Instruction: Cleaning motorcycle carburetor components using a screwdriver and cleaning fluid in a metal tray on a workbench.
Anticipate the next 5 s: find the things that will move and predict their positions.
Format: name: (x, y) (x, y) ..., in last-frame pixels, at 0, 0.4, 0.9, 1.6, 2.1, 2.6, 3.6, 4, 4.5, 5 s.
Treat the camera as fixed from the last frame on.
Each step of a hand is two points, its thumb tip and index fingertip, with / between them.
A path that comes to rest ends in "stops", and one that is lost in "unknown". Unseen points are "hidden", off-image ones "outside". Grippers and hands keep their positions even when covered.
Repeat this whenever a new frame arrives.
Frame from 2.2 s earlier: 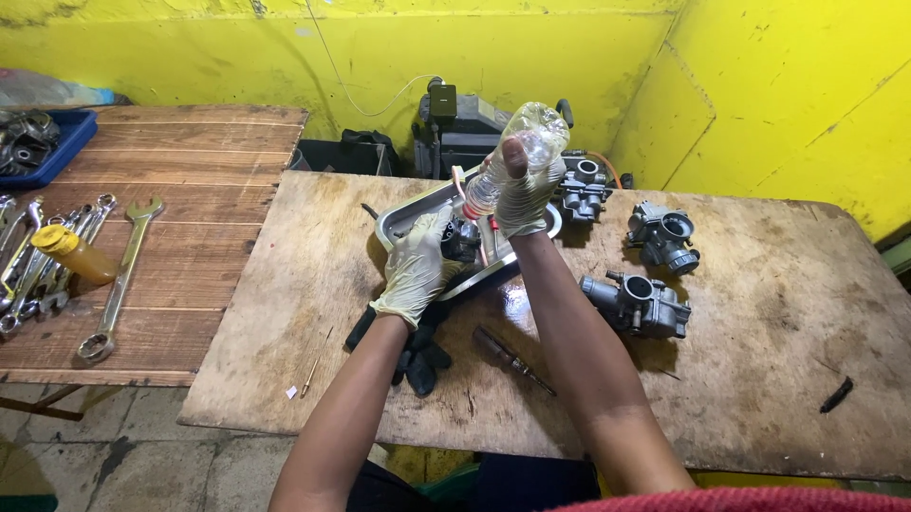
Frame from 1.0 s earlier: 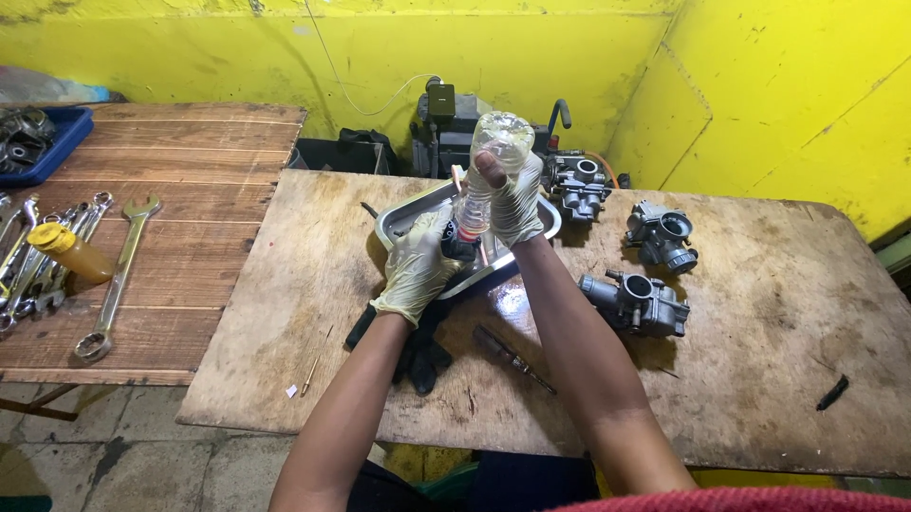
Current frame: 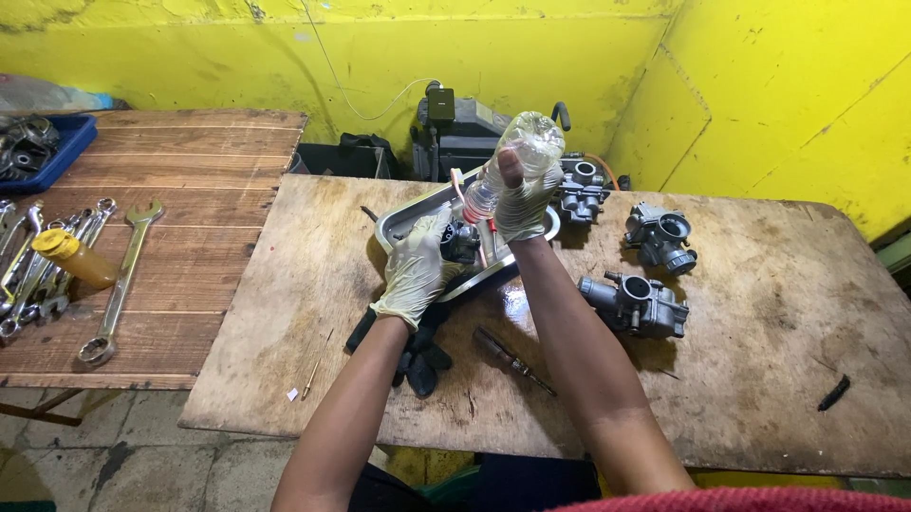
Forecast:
clear plastic bottle with red cap: (512, 165) (503, 168) (486, 174) (487, 164) (499, 161) (500, 157) (501, 153) (487, 164) (477, 169) (486, 164)
left hand: (464, 224)/(442, 205) (462, 265)/(448, 207) (457, 271)/(443, 220) (461, 268)/(451, 215) (458, 269)/(449, 220) (459, 268)/(447, 217) (461, 267)/(448, 223) (459, 268)/(445, 225) (458, 266)/(441, 229) (462, 269)/(446, 223)
right hand: (501, 144)/(511, 140) (482, 149)/(489, 159) (473, 153)/(472, 162) (480, 144)/(486, 147) (509, 136)/(508, 147) (507, 140)/(505, 146) (491, 134)/(499, 140) (479, 143)/(478, 151) (474, 140)/(474, 147) (482, 145)/(483, 152)

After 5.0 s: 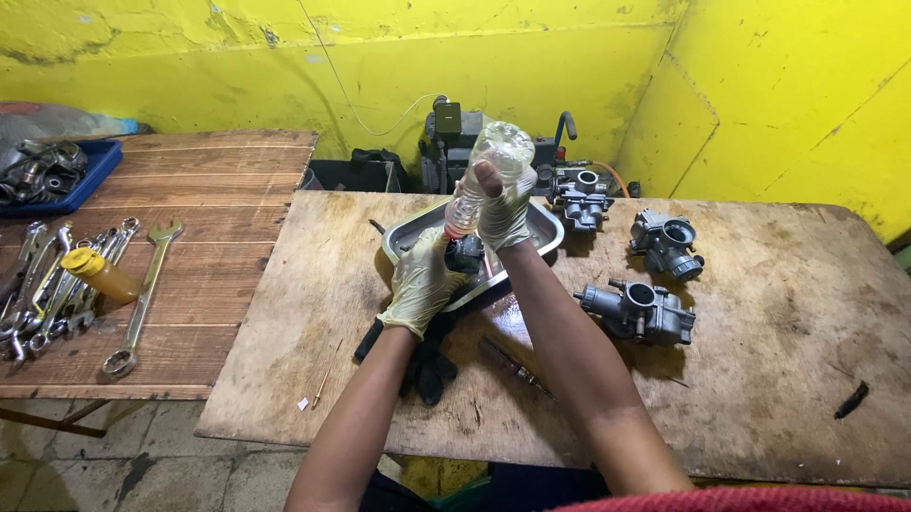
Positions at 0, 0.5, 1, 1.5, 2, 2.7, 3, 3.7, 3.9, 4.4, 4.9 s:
clear plastic bottle with red cap: (485, 176) (506, 168) (497, 171) (496, 167) (498, 196) (601, 241) (585, 234) stops
brush with blue and red handle: hidden hidden hidden hidden (488, 229) (488, 229) (488, 229) (482, 215) (488, 215) (492, 192) (484, 184)
right hand: (480, 158)/(482, 165) (519, 149)/(517, 159) (488, 154)/(501, 159) (477, 144)/(493, 143) (481, 227)/(509, 191) (527, 242)/(540, 215) (512, 245)/(526, 223) (471, 242)/(490, 233) (482, 232)/(499, 231) (475, 201)/(479, 192) (466, 189)/(480, 183)

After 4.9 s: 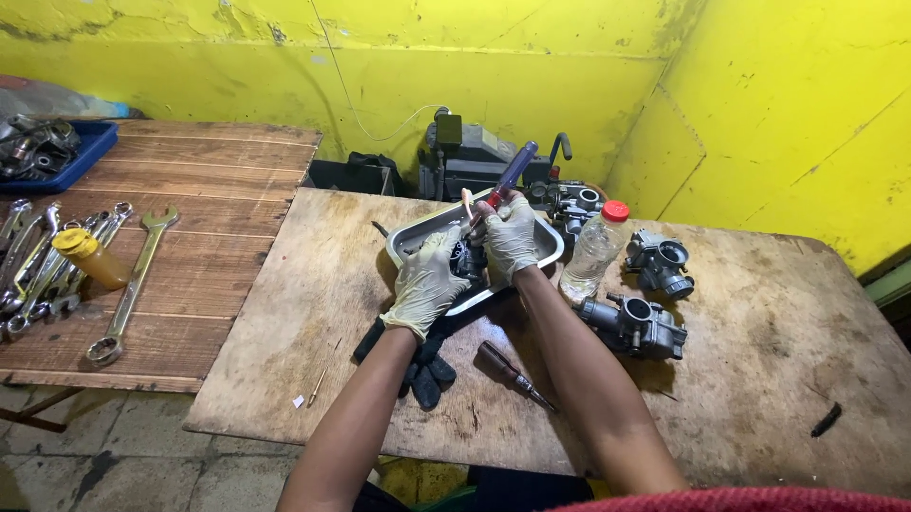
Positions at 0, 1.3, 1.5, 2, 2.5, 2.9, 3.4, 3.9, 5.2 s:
brush with blue and red handle: (498, 193) (506, 192) (503, 192) (484, 196) (527, 242) (526, 247) (522, 251) (525, 248) (526, 213)
left hand: (466, 276)/(453, 234) (468, 278)/(438, 244) (468, 279)/(458, 229) (451, 275)/(444, 250) (466, 285)/(453, 231) (473, 284)/(459, 226) (477, 289)/(448, 235) (468, 285)/(456, 228) (472, 284)/(461, 234)
right hand: (478, 197)/(491, 193) (480, 199)/(500, 205) (480, 200)/(496, 201) (470, 207)/(478, 201) (488, 245)/(500, 240) (491, 246)/(499, 244) (482, 254)/(489, 249) (482, 255)/(491, 249) (484, 227)/(491, 225)

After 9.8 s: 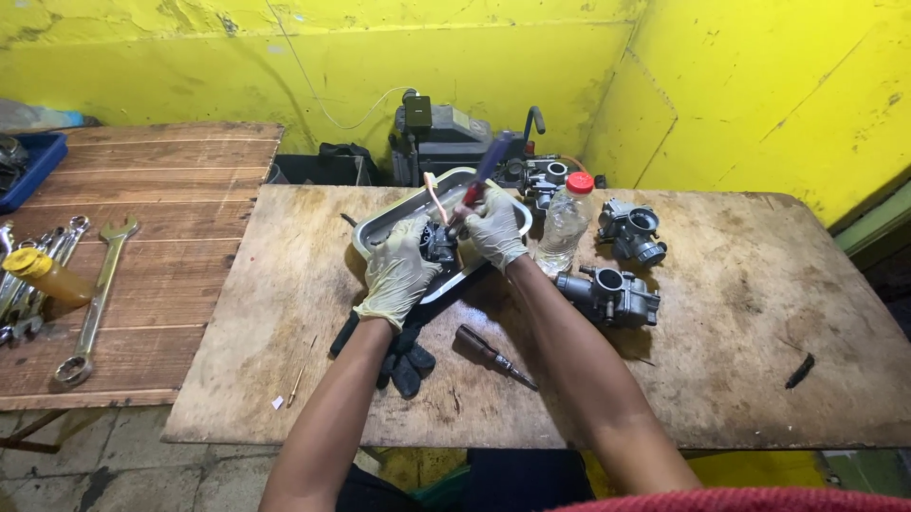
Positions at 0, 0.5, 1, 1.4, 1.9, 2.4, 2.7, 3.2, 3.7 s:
brush with blue and red handle: (477, 186) (477, 183) (473, 186) (474, 187) (468, 188) (498, 184) (498, 187) (495, 188) (491, 189)

